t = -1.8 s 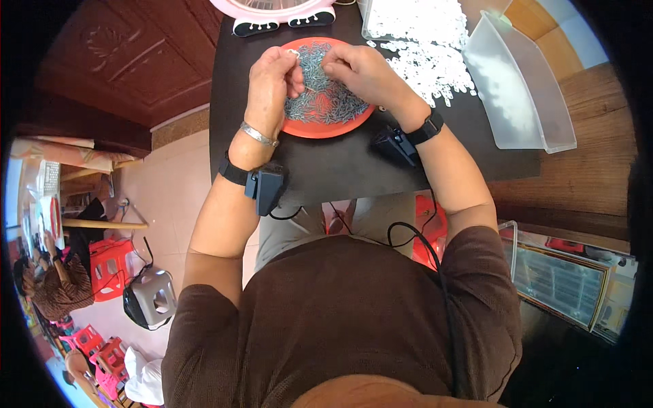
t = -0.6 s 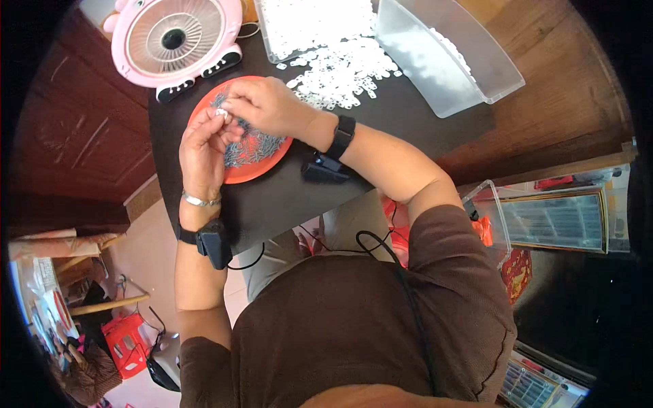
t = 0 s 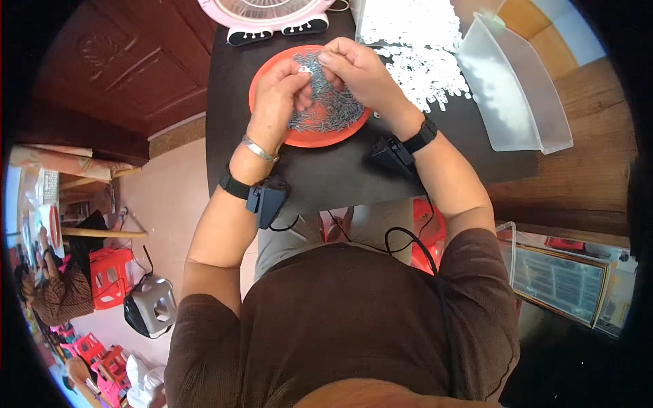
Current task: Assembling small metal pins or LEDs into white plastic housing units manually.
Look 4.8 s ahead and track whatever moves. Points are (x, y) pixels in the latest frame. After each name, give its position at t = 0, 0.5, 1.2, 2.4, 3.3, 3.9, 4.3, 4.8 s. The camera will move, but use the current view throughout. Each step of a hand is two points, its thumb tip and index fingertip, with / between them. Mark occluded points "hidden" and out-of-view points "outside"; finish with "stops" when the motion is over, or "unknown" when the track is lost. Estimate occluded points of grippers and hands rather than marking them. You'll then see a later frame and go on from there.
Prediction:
small white plastic cover piece: hidden hidden hidden (326, 59) (311, 69) (316, 64) (314, 68) (310, 73)
right hand: (322, 57)/(325, 67) (319, 60)/(322, 69) (311, 71)/(320, 73) (331, 62)/(326, 54) (320, 70)/(318, 66) (324, 62)/(318, 58) (323, 67)/(316, 60) (314, 84)/(307, 65)

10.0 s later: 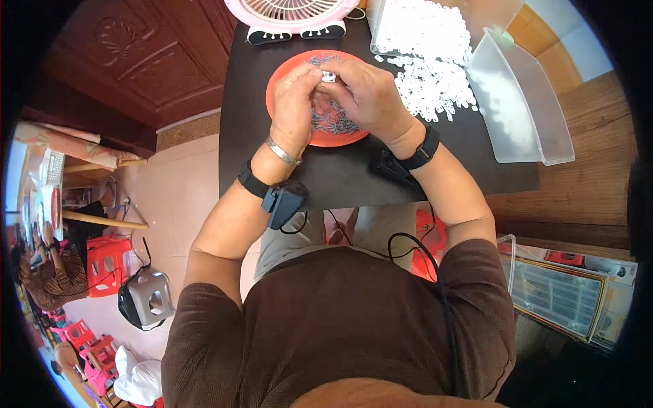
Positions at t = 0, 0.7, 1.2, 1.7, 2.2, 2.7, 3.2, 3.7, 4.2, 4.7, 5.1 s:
small white plastic housing: hidden hidden hidden (390, 120) (388, 119) (388, 115) (333, 78) (329, 76) (318, 69) stops
left hand: (316, 72)/(328, 83) (314, 71)/(327, 79) (314, 69)/(323, 82) (306, 59)/(315, 73) (309, 61)/(316, 73) (308, 60)/(317, 72) (331, 77)/(330, 84) (330, 78)/(329, 85) (317, 71)/(319, 77) stops
right hand: (327, 85)/(327, 72) (324, 86)/(326, 68) (328, 81)/(328, 66) (551, 47)/(551, 36) (394, 121)/(396, 111) (393, 116)/(400, 113) (334, 73)/(331, 72) (338, 76)/(336, 74) (335, 94)/(339, 89) (329, 81)/(348, 86) (333, 80)/(347, 81)

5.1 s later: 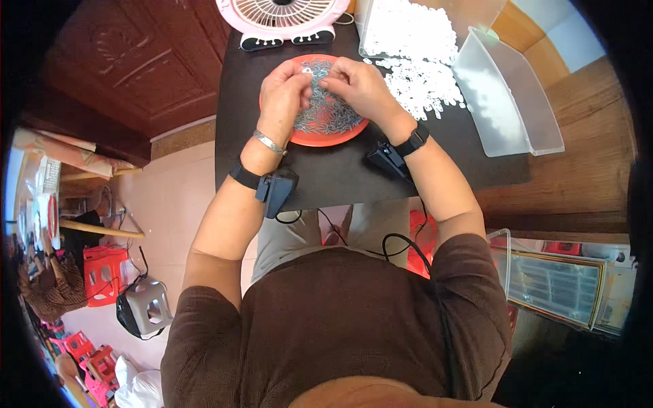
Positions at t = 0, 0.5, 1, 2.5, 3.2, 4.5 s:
right hand: (323, 83)/(337, 83) (329, 84)/(334, 79) (322, 98)/(322, 90) (327, 73)/(327, 73) (327, 77)/(330, 78) (398, 70)/(396, 67)

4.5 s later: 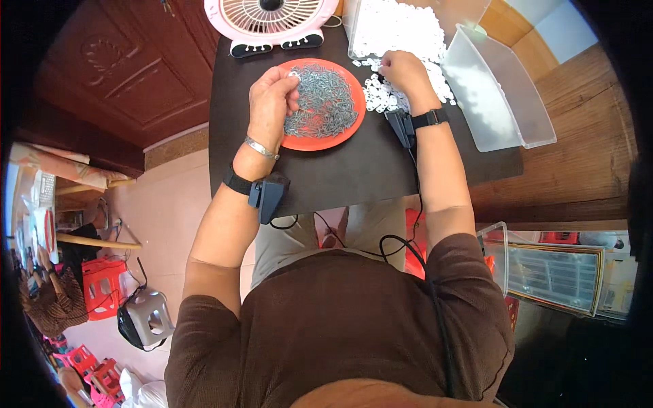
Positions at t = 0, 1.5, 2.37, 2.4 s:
right hand: (388, 71)/(386, 67) (325, 75)/(322, 72) (389, 69)/(393, 64) (389, 73)/(393, 67)

